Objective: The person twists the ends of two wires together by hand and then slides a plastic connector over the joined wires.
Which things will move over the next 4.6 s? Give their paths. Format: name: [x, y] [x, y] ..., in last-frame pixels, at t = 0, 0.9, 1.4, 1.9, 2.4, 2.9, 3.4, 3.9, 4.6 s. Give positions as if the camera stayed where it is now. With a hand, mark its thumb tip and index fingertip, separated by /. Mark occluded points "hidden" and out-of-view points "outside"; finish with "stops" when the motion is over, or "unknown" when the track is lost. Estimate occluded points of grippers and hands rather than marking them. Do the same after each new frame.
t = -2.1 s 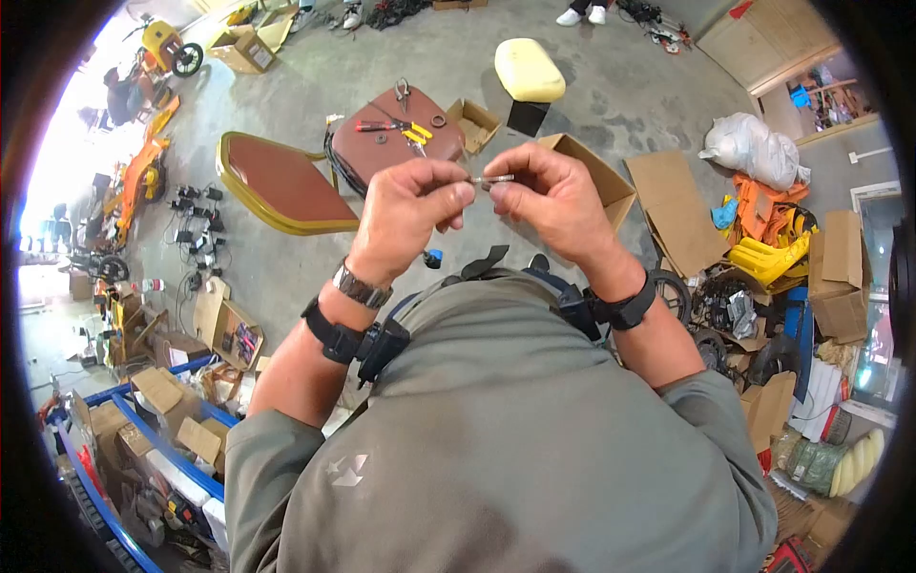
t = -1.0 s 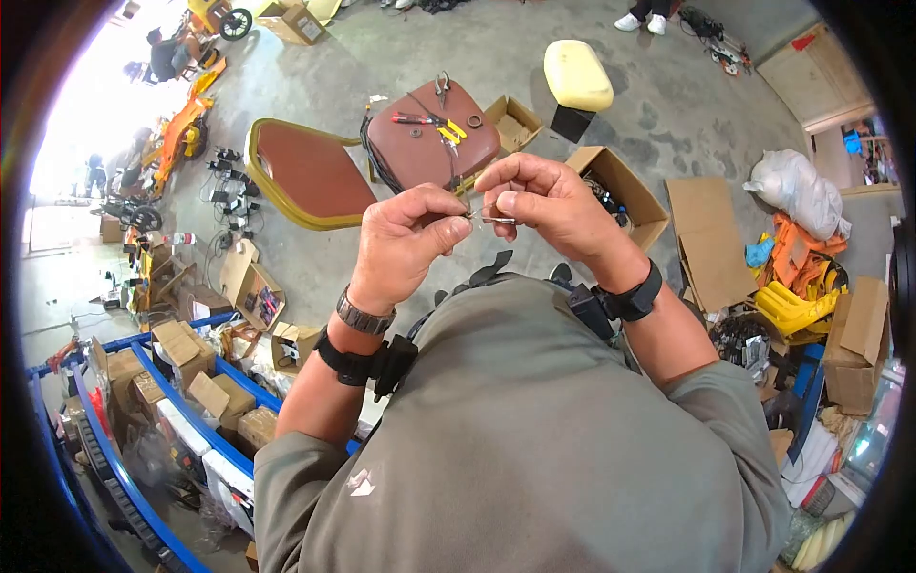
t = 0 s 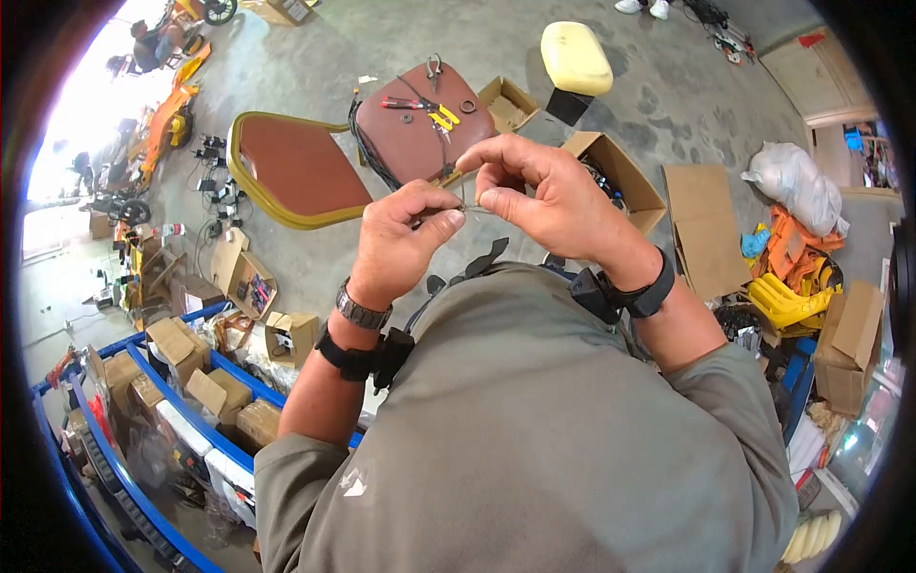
black cable with stripped wire ends and blue connector: [464, 208] [470, 240] [469, 243] [461, 248] [459, 250] [473, 243] [474, 249] [474, 252] [462, 241]
left hand: [458, 220]/[457, 214] [462, 246]/[460, 240] [462, 252]/[461, 245] [454, 258]/[453, 252] [452, 256]/[448, 251] [455, 254]/[456, 249] [460, 256]/[456, 253] [467, 261]/[468, 256] [453, 250]/[459, 250]
right hand: [486, 199]/[466, 170] [479, 208]/[452, 169] [484, 213]/[460, 180] [482, 222]/[458, 188] [489, 225]/[468, 199] [506, 226]/[486, 199] [508, 238]/[486, 206] [510, 229]/[491, 200] [497, 233]/[476, 217]

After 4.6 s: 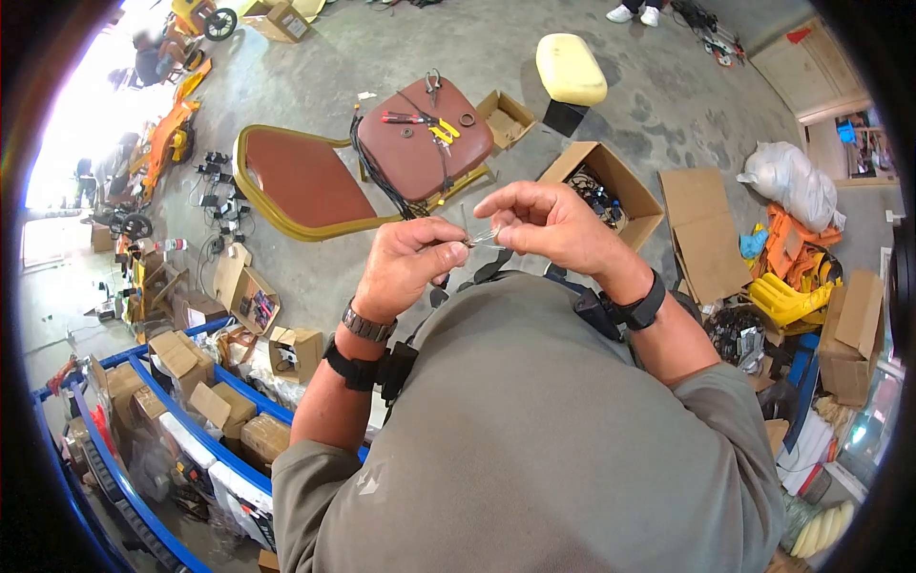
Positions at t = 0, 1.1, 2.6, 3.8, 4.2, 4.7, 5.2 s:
black cable with stripped wire ends and blue connector: [469, 242] [469, 255] [473, 261] [474, 270] [481, 281] [477, 278] [474, 285]
left hand: [461, 251]/[466, 251] [463, 257]/[470, 261] [467, 269]/[465, 261] [469, 279]/[469, 270] [475, 290]/[475, 281] stops
right hand: [502, 232]/[482, 219] [493, 255]/[479, 243] [495, 242]/[476, 214] [498, 250]/[475, 213] [503, 259]/[478, 220] stops

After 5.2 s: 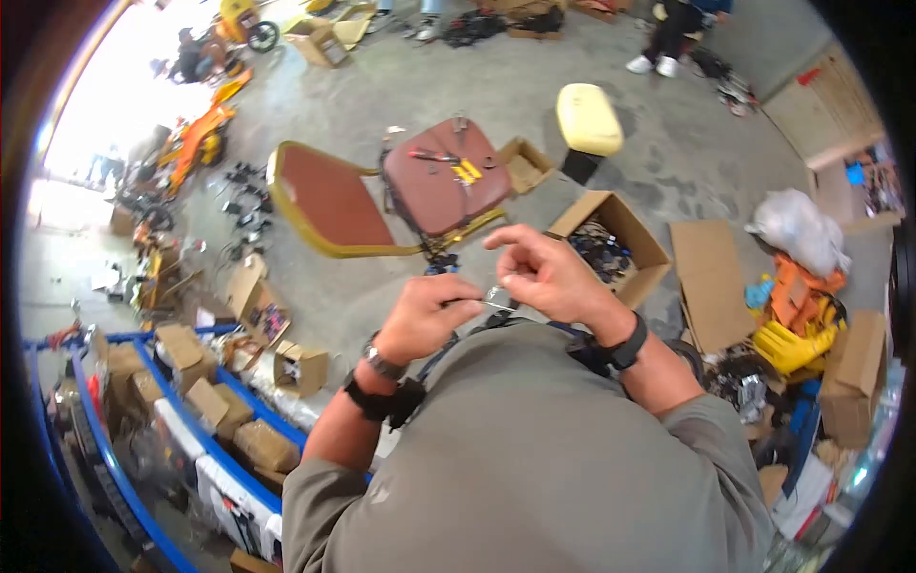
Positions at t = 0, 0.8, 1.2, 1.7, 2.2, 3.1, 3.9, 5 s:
black cable with stripped wire ends and blue connector: [482, 301] [482, 286] [484, 283] [482, 283] [429, 284] [407, 183] [452, 93] [552, 202]
left hand: [478, 308]/[480, 297] [476, 294]/[478, 288] [477, 291]/[476, 284] [476, 290]/[475, 284] [422, 289]/[424, 287] [402, 186]/[402, 185] [449, 94]/[449, 97] [541, 209]/[542, 213]
right hand: [507, 279]/[489, 245] [511, 268]/[490, 235] [504, 277]/[478, 240] [511, 263]/[492, 230] [525, 231]/[519, 206] [544, 90]/[543, 88] [506, 64]/[497, 64] [568, 194]/[565, 182]

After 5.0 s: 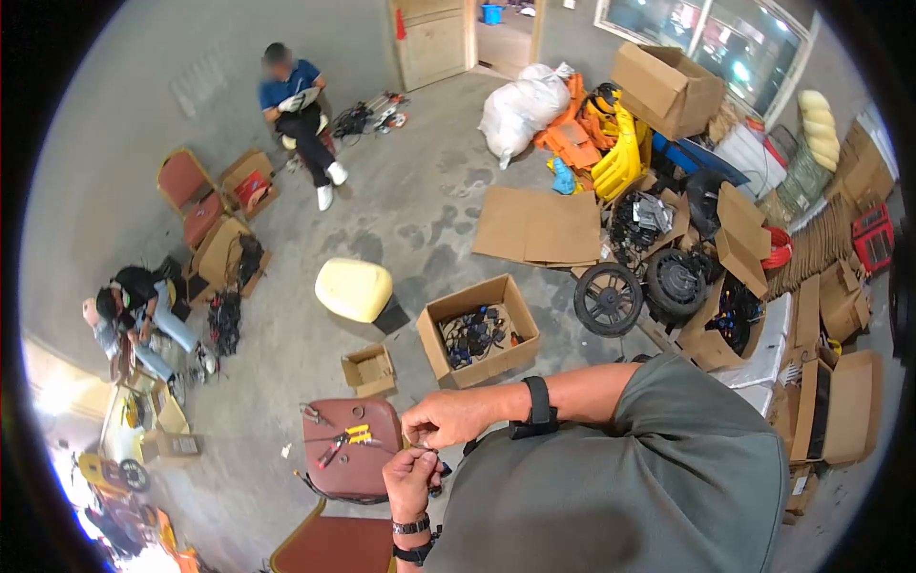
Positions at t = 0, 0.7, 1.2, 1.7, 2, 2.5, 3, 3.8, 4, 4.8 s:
black cable with stripped wire ends and blue connector: [428, 451] [552, 326] [546, 318] [560, 321] [571, 325] [560, 329] [569, 313] [561, 313] [567, 305] [556, 307]
left hand: [429, 455]/[433, 455] [538, 329]/[538, 329] [543, 327]/[538, 321] [549, 335]/[545, 330] [558, 335]/[554, 330] [542, 345]/[543, 341] [561, 320]/[563, 320] [553, 320]/[553, 320] [558, 316]/[558, 317] [545, 321]/[546, 319]
right hand: [428, 445]/[417, 441] [568, 316]/[557, 312] [561, 312]/[560, 307] [578, 308]/[571, 302] [584, 307]/[578, 302] [580, 313]/[571, 308] [577, 295]/[567, 286] [571, 290]/[562, 282] [580, 287]/[566, 272] [573, 292]/[559, 275]

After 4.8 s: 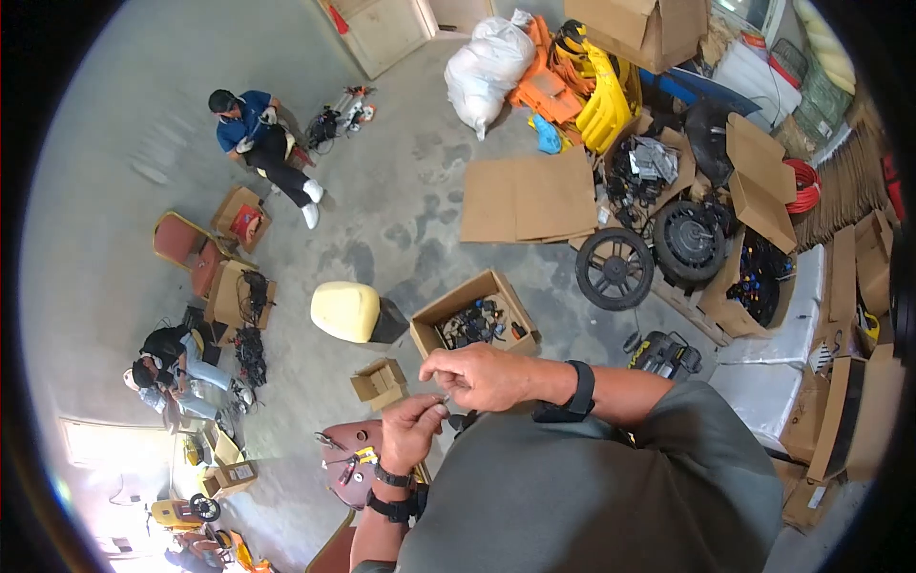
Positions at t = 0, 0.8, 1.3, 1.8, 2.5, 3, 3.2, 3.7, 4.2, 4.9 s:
black cable with stripped wire ends and blue connector: [442, 403] [446, 405] [447, 413] [451, 412] [439, 432] [398, 479] [360, 505] [320, 545] [307, 529] [287, 516]
left hand: [441, 409]/[444, 404] [447, 411]/[450, 406] [446, 422]/[447, 413] [450, 430]/[450, 416] [443, 452]/[440, 439] [396, 492]/[393, 480] [366, 510]/[370, 502] [331, 545]/[333, 541] [310, 537]/[311, 533] [288, 520]/[288, 517]
right hand: [451, 393]/[428, 377] [453, 398]/[422, 382] [450, 395]/[418, 378] [454, 399]/[419, 381] [443, 419]/[406, 403] [391, 469]/[361, 460] [356, 499]/[331, 496] [313, 541]/[296, 541] [284, 509]/[277, 512] [282, 406]/[282, 406]

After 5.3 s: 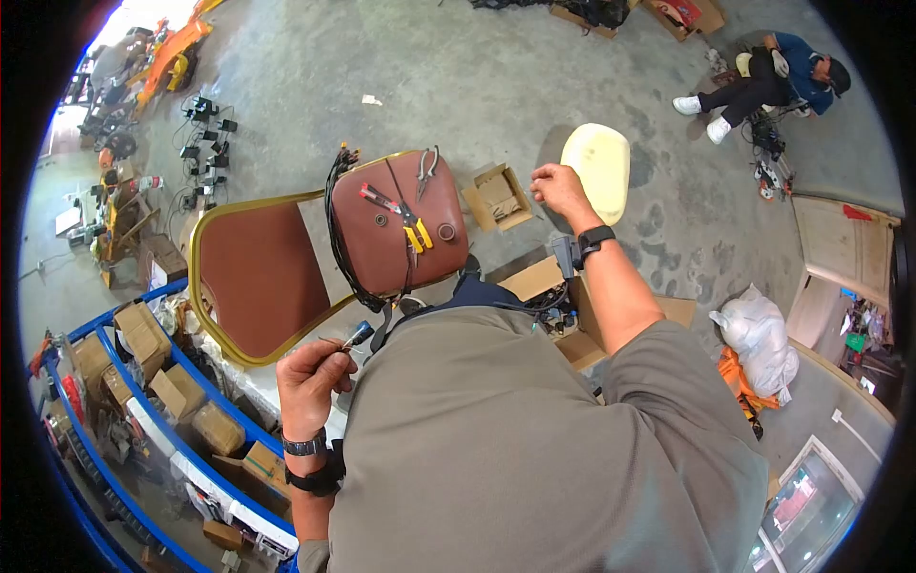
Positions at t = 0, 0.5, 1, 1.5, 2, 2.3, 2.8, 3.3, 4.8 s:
black cable with stripped wire ends and blue connector: [348, 344] [355, 346] [357, 353] [329, 387] [238, 456] [236, 473] [249, 482] [253, 484] [243, 478]
left hand: [342, 357]/[347, 351] [350, 357]/[355, 351] [347, 363]/[353, 358] [323, 396]/[329, 387] [240, 454]/[244, 452] [239, 469]/[242, 467] [254, 479]/[254, 476] [255, 482]/[254, 480] [249, 472]/[247, 469]
right hand: [537, 184]/[532, 180] [540, 183]/[542, 178] [562, 116]/[554, 112] [357, 377]/[341, 351] [241, 462]/[233, 447] [247, 485]/[219, 468] [251, 488]/[239, 481] [252, 482]/[242, 477] [243, 484]/[223, 476]

